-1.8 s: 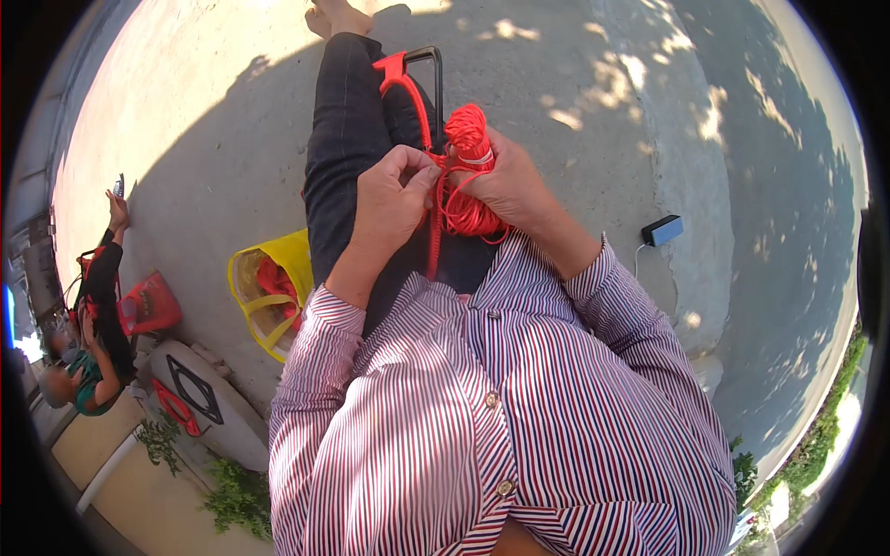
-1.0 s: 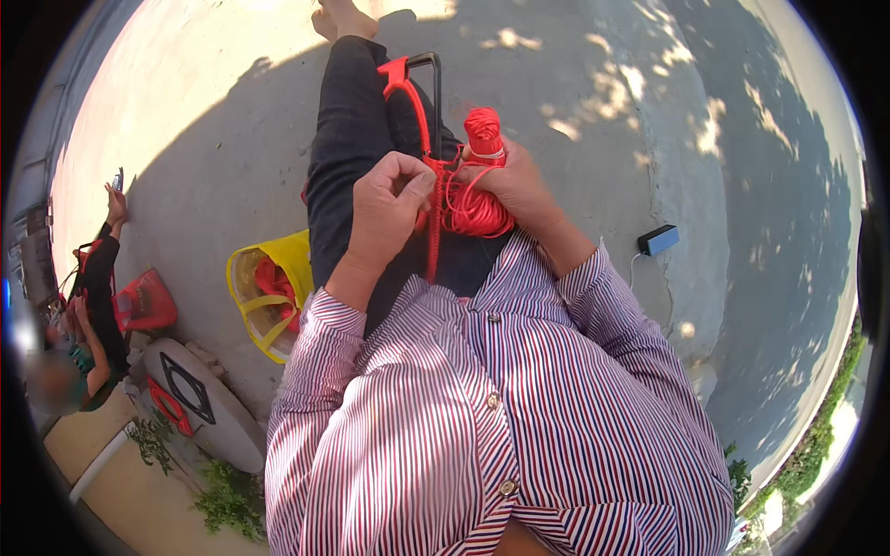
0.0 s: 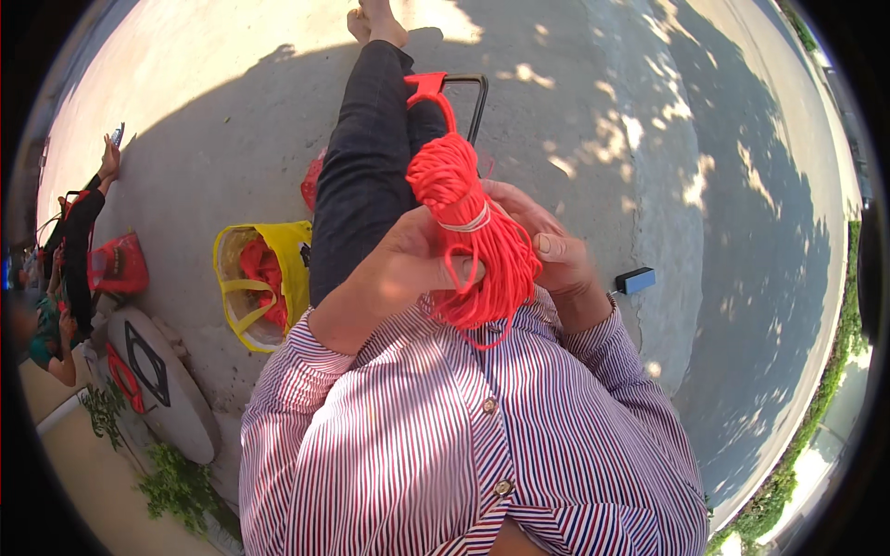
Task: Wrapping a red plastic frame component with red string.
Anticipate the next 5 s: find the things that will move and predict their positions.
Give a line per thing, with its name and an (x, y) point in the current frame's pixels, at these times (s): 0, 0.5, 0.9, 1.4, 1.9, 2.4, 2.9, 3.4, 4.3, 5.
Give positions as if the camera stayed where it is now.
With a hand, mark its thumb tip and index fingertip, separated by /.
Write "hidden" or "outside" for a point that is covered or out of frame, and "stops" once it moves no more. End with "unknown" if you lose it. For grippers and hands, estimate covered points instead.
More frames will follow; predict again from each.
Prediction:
bundle of red string: (473, 234) (405, 162) (390, 150) (392, 152) (392, 152) (524, 150) (644, 214) (531, 212) (585, 339) (414, 131)
red and black frame with ring: (442, 118) (442, 118) (442, 118) (455, 169) (454, 167) (452, 169) (456, 168) (455, 168) (446, 132) (446, 132)
left hand: (476, 270)/(492, 215) (392, 153)/(398, 140) (429, 169)/(426, 157) (430, 168)/(425, 156) (426, 167)/(425, 151) (431, 164)/(431, 152) (451, 162)/(459, 150) (454, 171)/(458, 157) (494, 169)/(484, 135) (445, 144)/(436, 138)
right hand: (545, 242)/(475, 199) (507, 157)/(497, 136) (485, 186)/(487, 159) (486, 182)/(482, 163) (473, 171)/(474, 143) (564, 169)/(561, 146) (677, 179)/(641, 153) (528, 175)/(517, 167) (657, 336)/(584, 277) (474, 180)/(480, 142)

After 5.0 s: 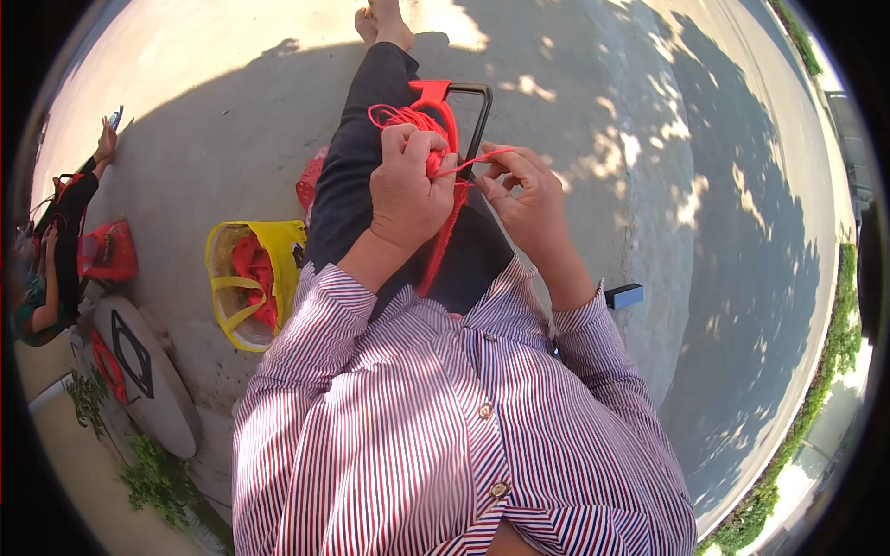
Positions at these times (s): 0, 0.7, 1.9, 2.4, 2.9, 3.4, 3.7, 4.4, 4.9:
bundle of red string: (417, 139) (553, 168) (531, 220) (533, 225) (532, 245) (529, 249) (546, 235) (446, 181) (410, 166)
red and black frame with ring: (453, 178) (456, 179) (459, 177) (458, 177) (457, 177) (456, 176) (454, 176) (460, 160) (460, 160)
left hand: (448, 155)/(439, 148) (436, 158)/(437, 174) (451, 175)/(470, 171) (451, 175)/(466, 166) (448, 176)/(465, 165) (447, 171)/(462, 167) (447, 168)/(460, 165) (429, 173)/(446, 142) (400, 161)/(418, 141)
right hand: (474, 192)/(482, 154) (587, 152)/(573, 135) (536, 191)/(526, 184) (536, 198)/(528, 194) (527, 222)/(526, 222) (524, 226)/(521, 223) (549, 206)/(538, 202) (531, 226)/(474, 201) (481, 176)/(475, 164)

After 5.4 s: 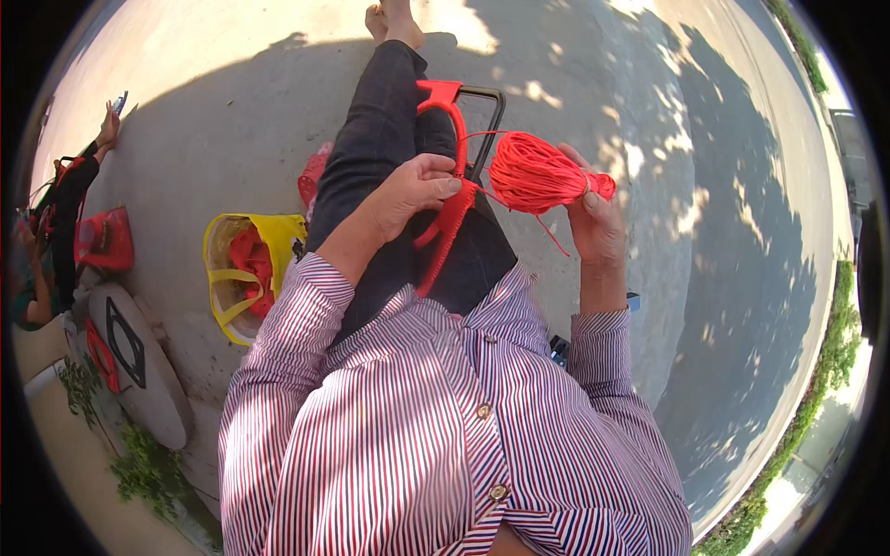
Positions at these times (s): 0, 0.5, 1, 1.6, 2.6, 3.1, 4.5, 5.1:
bundle of red string: (547, 175) (659, 273) (547, 270) (490, 252) (479, 233) (470, 249) (479, 219) (425, 215)
red and black frame with ring: (456, 178) (520, 169) (400, 265) (284, 281) (284, 266) (287, 239) (314, 245) (290, 264)
left hand: (459, 183)/(453, 164) (542, 255)/(535, 213) (461, 304)/(446, 264) (400, 253)/(421, 256) (390, 245)/(419, 228) (388, 236)/(405, 206) (384, 241)/(399, 239) (401, 234)/(414, 235)
right hand: (582, 199)/(571, 166) (692, 267)/(674, 233) (549, 243)/(536, 221) (477, 234)/(466, 218) (460, 219)/(445, 203) (452, 237)/(443, 214) (441, 221)/(445, 193) (432, 224)/(441, 198)

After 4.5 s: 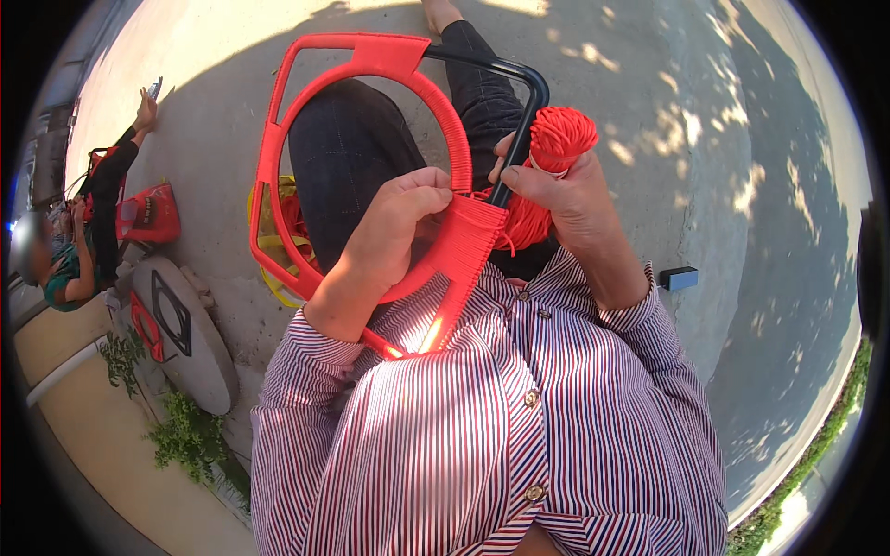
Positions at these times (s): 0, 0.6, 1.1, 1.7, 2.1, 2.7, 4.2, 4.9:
bundle of red string: (545, 172) (488, 167) (477, 164) (481, 162) (476, 161) (474, 163) (582, 212) (524, 220)
left hand: (445, 195)/(461, 194) (462, 189)/(476, 190) (462, 182)/(481, 181) (465, 182)/(485, 182) (465, 194)/(486, 183) (469, 191)/(490, 178) (445, 199)/(475, 177) (440, 187)/(454, 176)
right hand: (506, 173)/(509, 145) (495, 178)/(506, 150) (488, 183)/(497, 151) (491, 184)/(501, 155) (488, 184)/(498, 154) (483, 189)/(494, 158) (572, 191)/(560, 163) (497, 216)/(496, 202)

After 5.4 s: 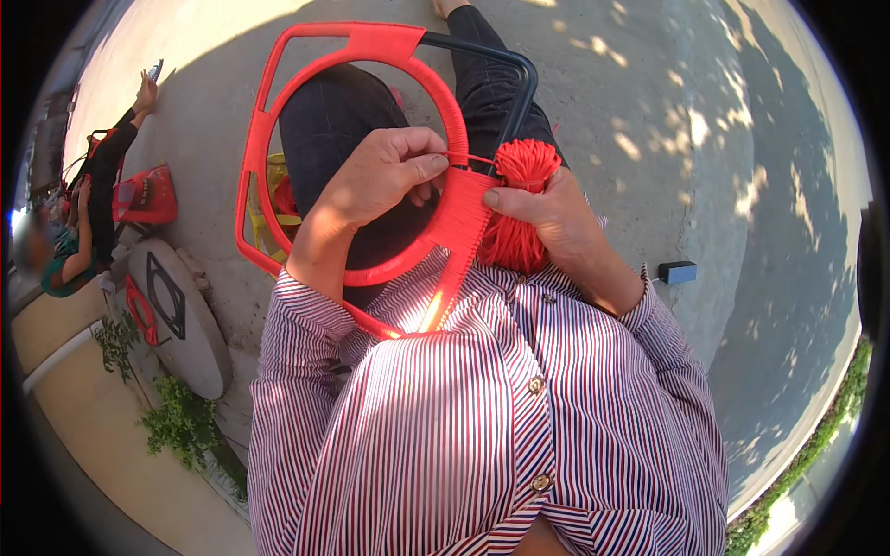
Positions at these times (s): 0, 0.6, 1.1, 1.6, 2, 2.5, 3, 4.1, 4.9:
bundle of red string: (521, 203) (521, 203) (523, 201) (544, 204) (564, 219) (605, 204) (758, 242) (463, 162) (622, 246)
left hand: (445, 159)/(451, 168) (448, 157)/(453, 162) (451, 152)/(457, 153) (463, 173)/(468, 158) (466, 174)/(483, 160) (466, 165)/(477, 140) (465, 154)/(481, 175) (437, 144)/(442, 135) (419, 127)/(448, 129)
right hand: (490, 195)/(486, 176) (491, 193)/(487, 177) (494, 189)/(492, 175) (521, 191)/(522, 184) (538, 227)/(548, 211) (587, 214)/(590, 199) (787, 248)/(779, 239) (533, 144)/(545, 92) (625, 239)/(624, 226)

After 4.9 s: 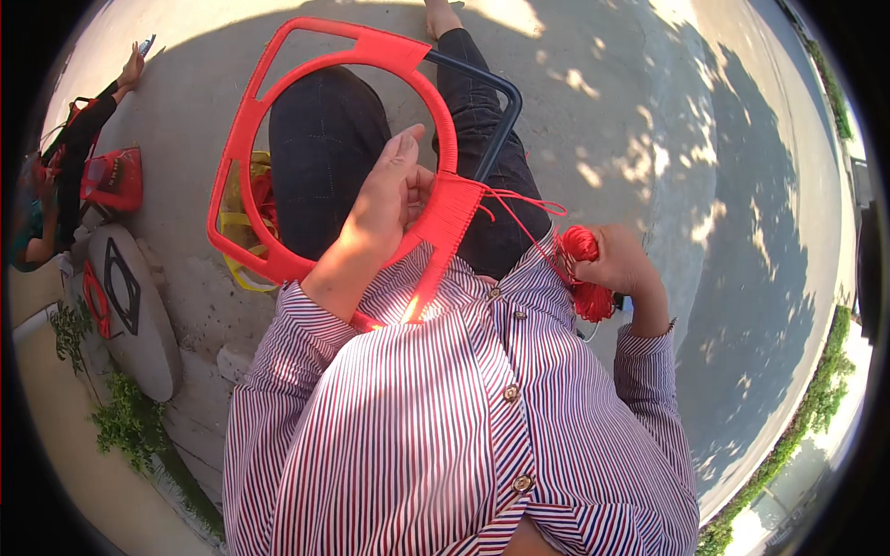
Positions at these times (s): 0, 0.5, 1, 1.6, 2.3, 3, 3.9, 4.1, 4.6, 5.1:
bundle of red string: (584, 271) (603, 231) (608, 250) (599, 253) (596, 260) (508, 128) (537, 145) (651, 205) (524, 169) (676, 254)
left hand: (406, 138)/(431, 144) (397, 125)/(457, 149) (416, 171)/(450, 162) (427, 166)/(455, 169) (423, 165)/(448, 165) (401, 144)/(414, 122) (427, 175)/(448, 162) (434, 169)/(453, 158) (439, 172)/(461, 158) (429, 168)/(456, 145)
right hand: (587, 265)/(588, 252) (603, 215)/(589, 194) (604, 239)/(597, 226) (601, 242)/(592, 230) (593, 251)/(584, 244) (507, 159)/(503, 114) (575, 184)/(561, 150) (675, 206)/(656, 173) (535, 123)/(525, 115) (710, 244)/(708, 205)

